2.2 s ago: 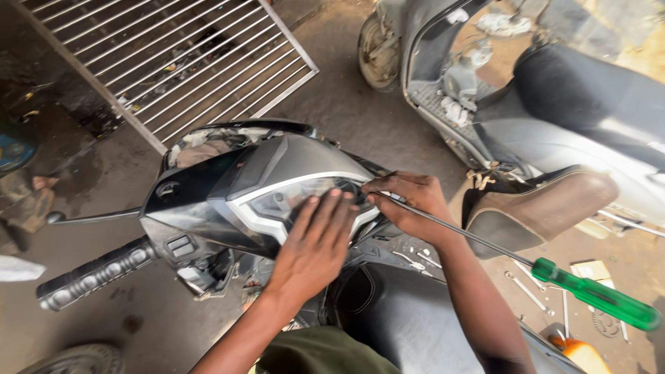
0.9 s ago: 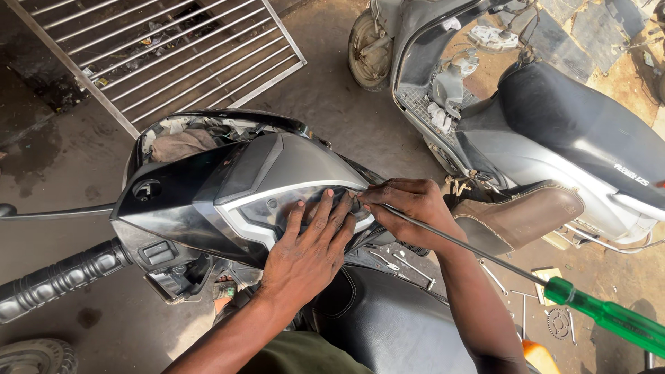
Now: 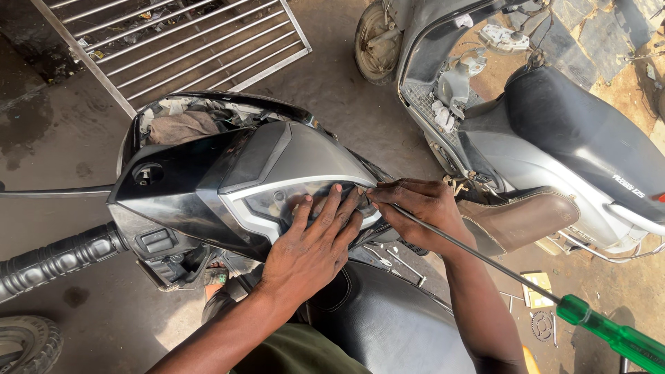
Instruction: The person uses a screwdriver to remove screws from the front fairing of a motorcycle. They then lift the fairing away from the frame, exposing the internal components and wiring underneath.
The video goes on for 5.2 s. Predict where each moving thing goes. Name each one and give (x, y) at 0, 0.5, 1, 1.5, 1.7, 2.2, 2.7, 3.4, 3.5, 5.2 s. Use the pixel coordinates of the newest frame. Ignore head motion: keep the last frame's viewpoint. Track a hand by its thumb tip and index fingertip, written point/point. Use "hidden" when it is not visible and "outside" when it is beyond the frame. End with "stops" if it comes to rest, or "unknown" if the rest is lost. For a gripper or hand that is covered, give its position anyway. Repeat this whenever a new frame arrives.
long green-handled screwdriver: (530, 285) (533, 278) (474, 325) (524, 340) outside outside outside outside outside outside
left hand: (346, 246)/(353, 211) (347, 248)/(354, 211) (352, 247)/(358, 209) (349, 253)/(361, 217) (363, 271)/(377, 245) outside outside (328, 221)/(328, 191) (327, 215)/(328, 188) (302, 210)/(312, 185)
right hand: (376, 207)/(374, 195) (379, 208)/(375, 194) (373, 218)/(371, 202) (432, 266)/(436, 257) (384, 323)/(386, 318) (414, 335)/(390, 316) outside/(415, 362) (418, 346)/(418, 328) (423, 343)/(424, 326) outside

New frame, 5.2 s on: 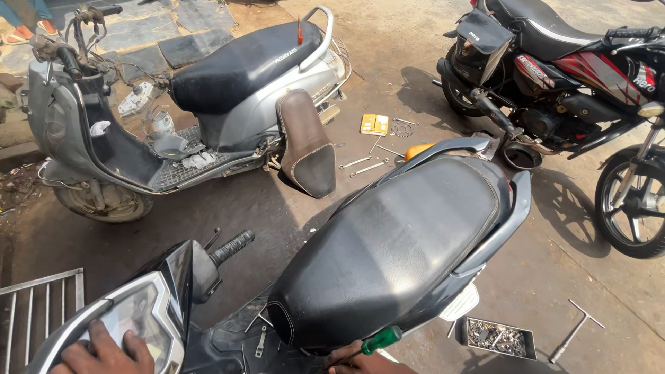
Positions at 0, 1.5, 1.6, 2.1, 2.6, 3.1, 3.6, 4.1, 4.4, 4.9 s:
long green-handled screwdriver: (366, 347) outside outside outside (308, 279) (239, 246) (217, 267) (213, 288) (219, 268) (213, 280)
right hand: (327, 368)/(326, 370) outside outside outside/(355, 367) (276, 289)/(259, 280) (186, 266)/(172, 266) (185, 276)/(168, 276) (187, 290)/(156, 287) (187, 282)/(163, 283) (184, 284)/(166, 283)

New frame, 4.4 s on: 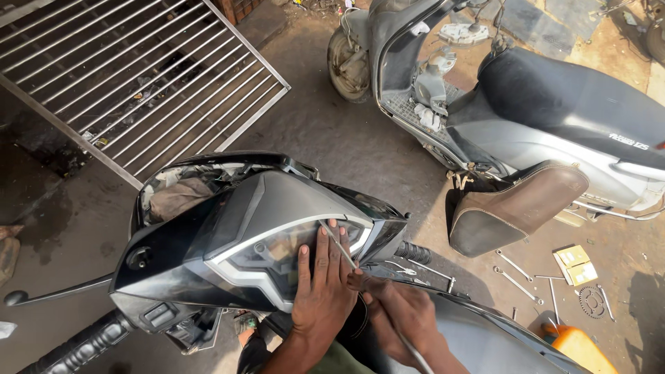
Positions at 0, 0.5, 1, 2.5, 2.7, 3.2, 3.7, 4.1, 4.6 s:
long green-handled screwdriver: (403, 335) (390, 340) (398, 348) (465, 304) (468, 294) (456, 297) (454, 281) (446, 289) (454, 301)
left hand: (353, 265)/(339, 230) (354, 266)/(339, 229) (352, 262)/(339, 228) (301, 243)/(305, 229) (295, 244)/(300, 232) (294, 247)/(302, 234) (292, 246)/(299, 235) (290, 241)/(290, 237) (321, 255)/(319, 233)
right hand: (367, 294)/(357, 276) (366, 297)/(360, 284) (367, 296)/(360, 281) (343, 239)/(337, 225) (344, 238)/(337, 232) (336, 237)/(332, 230) (342, 237)/(337, 231) (354, 241)/(352, 235) (366, 249)/(364, 241)

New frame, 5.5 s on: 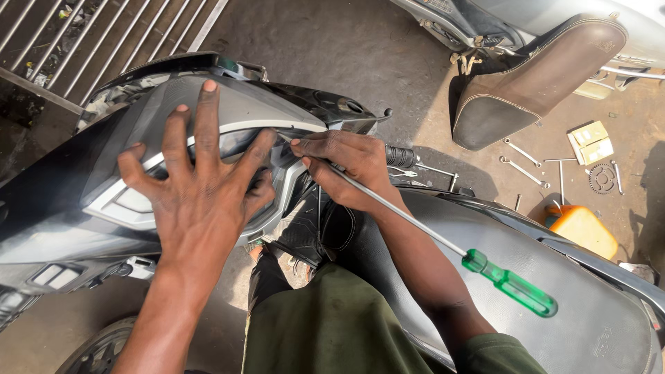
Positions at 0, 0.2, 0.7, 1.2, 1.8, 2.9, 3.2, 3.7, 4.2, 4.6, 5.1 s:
long green-handled screwdriver: (426, 229) (425, 223) (474, 206) (469, 184) (453, 245) (470, 205) (467, 215) (467, 230) (489, 209) (492, 211) (487, 193)
left hand: (270, 185)/(264, 141) (274, 185)/(264, 144) (286, 181)/(278, 144) (292, 188)/(279, 148) (284, 182)/(273, 154) (288, 189)/(277, 151) (288, 185)/(276, 149) (285, 181)/(277, 150) (290, 189)/(290, 144) (259, 168)/(263, 142) (276, 174)/(277, 145)
right hand: (307, 155)/(300, 145) (309, 155)/(302, 145) (308, 146)/(288, 134) (309, 142)/(292, 131) (297, 155)/(284, 142) (312, 148)/(294, 136) (307, 148)/(291, 137) (306, 153)/(304, 144) (330, 149)/(312, 139) (327, 152)/(312, 142) (311, 146)/(297, 134)

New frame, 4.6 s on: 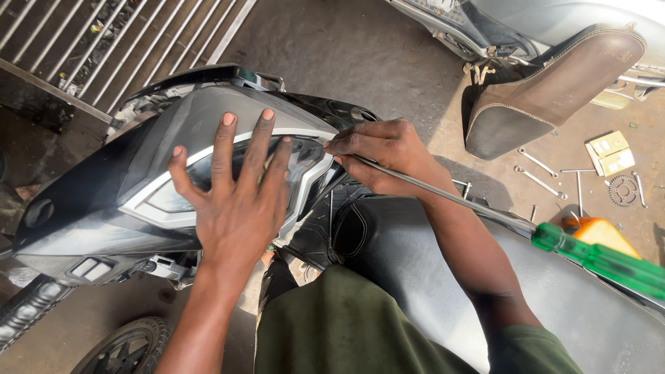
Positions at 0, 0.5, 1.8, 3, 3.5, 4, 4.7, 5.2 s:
long green-handled screwdriver: (504, 217) (498, 199) (494, 215) (453, 267) (502, 193) (495, 197) (497, 187) (483, 228)
left hand: (277, 173)/(281, 149) (293, 179)/(295, 151) (302, 187)/(305, 152) (302, 186)/(306, 152) (302, 182)/(314, 147) (315, 196)/(317, 142) (311, 178)/(313, 139) (312, 179)/(314, 141)
right hand: (343, 158)/(329, 148) (327, 153)/(314, 142) (339, 159)/(323, 144) (331, 162)/(313, 146) (333, 155)/(317, 144) (332, 152)/(315, 139) (337, 147)/(320, 137) (329, 149)/(318, 138)

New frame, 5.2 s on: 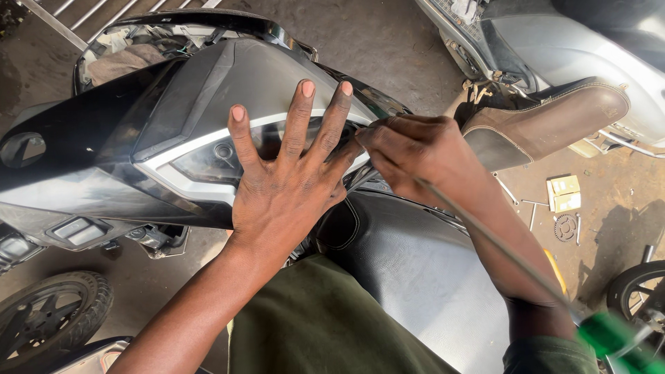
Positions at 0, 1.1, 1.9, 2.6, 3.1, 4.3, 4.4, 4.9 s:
long green-handled screwdriver: (530, 272) (561, 234) (513, 280) (544, 274) (533, 241) (552, 343) (554, 347) (549, 350)
left hand: (337, 175)/(354, 137) (346, 183)/(361, 133) (346, 183)/(359, 135) (329, 170)/(341, 135) (322, 167)/(340, 133) (371, 2)/outside (376, 43)/outside (342, 42)/outside
right hand: (375, 151)/(368, 138) (384, 152)/(373, 136) (373, 153)/(365, 140) (400, 159)/(401, 149) (386, 151)/(386, 146) (460, 283)/(455, 272) (466, 287)/(462, 275) (458, 290)/(456, 280)

